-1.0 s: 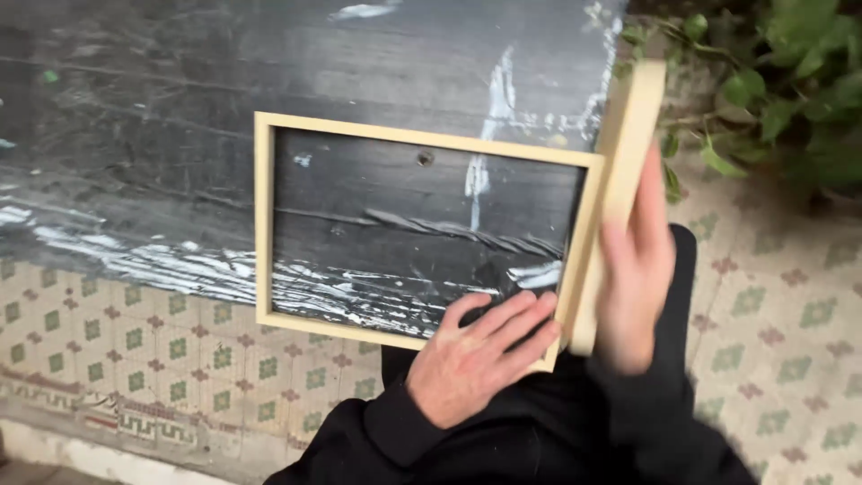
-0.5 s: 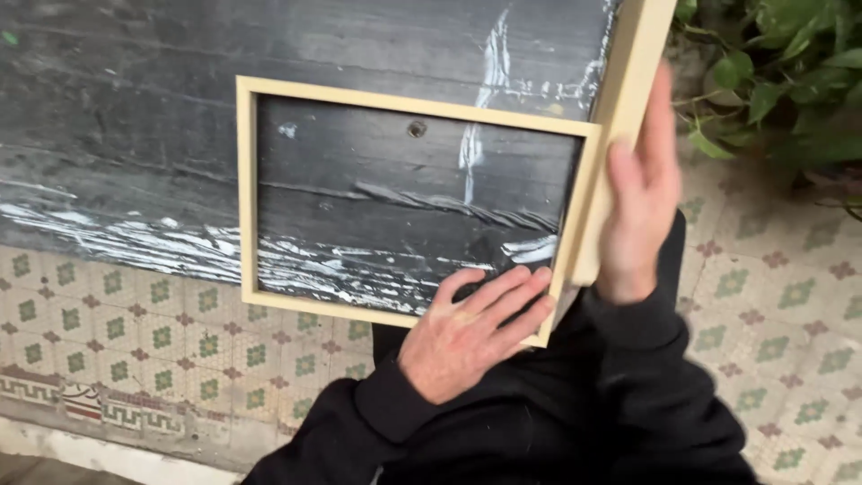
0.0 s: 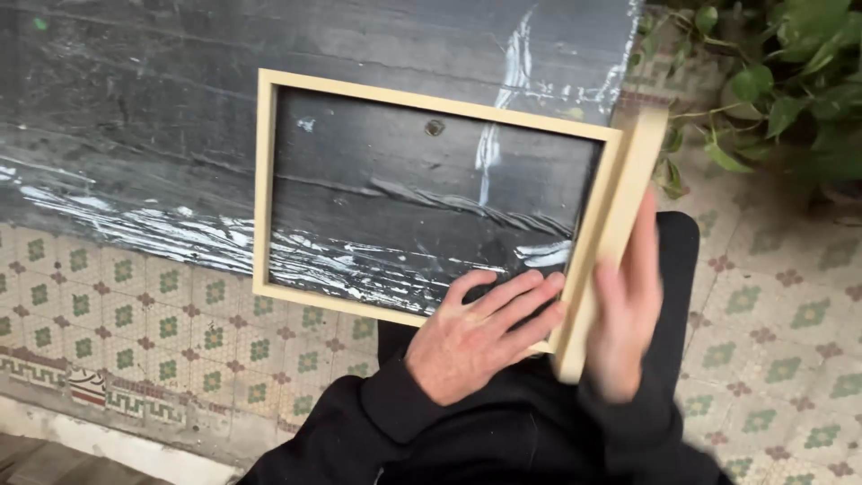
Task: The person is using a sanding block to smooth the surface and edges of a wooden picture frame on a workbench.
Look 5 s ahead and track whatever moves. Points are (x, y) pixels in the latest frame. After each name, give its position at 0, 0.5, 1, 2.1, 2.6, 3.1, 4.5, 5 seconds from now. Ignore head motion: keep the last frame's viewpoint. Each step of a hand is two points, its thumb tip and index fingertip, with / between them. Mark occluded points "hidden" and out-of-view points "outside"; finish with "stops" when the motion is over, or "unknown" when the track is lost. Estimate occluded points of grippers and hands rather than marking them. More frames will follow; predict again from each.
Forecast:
long wooden sanding block: (610, 242) (577, 330) (588, 297) (621, 195) (605, 275) (591, 326) (610, 250) (627, 204)
right hand: (604, 247)/(644, 184) (578, 322)/(613, 261) (584, 294)/(622, 234) (605, 228)/(645, 168) (598, 287)/(638, 226) (582, 321)/(619, 255) (611, 245)/(642, 187) (630, 210)/(669, 146)

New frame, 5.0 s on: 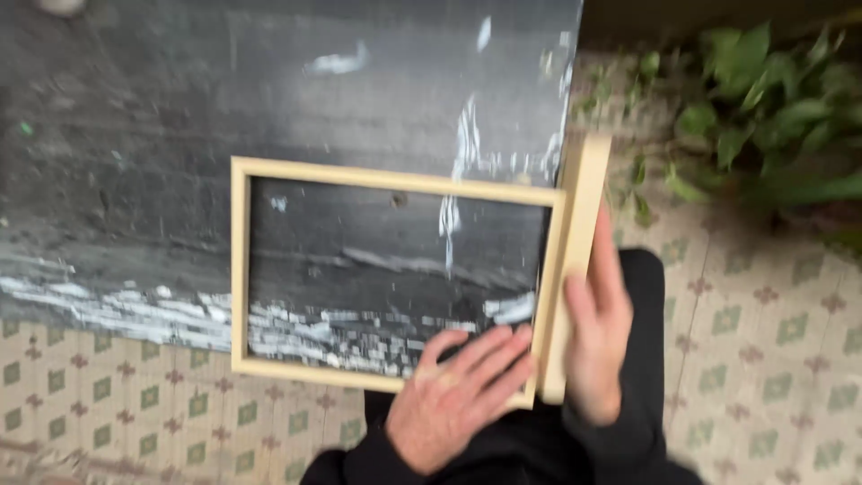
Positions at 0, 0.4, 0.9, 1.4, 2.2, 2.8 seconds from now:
long wooden sanding block: (574, 267) (553, 403) (547, 397) (548, 385) (551, 380) (542, 375)
right hand: (576, 274)/(604, 213) (555, 388)/(580, 331) (551, 393)/(575, 333) (549, 383)/(573, 324) (539, 380)/(576, 319) (530, 371)/(553, 323)

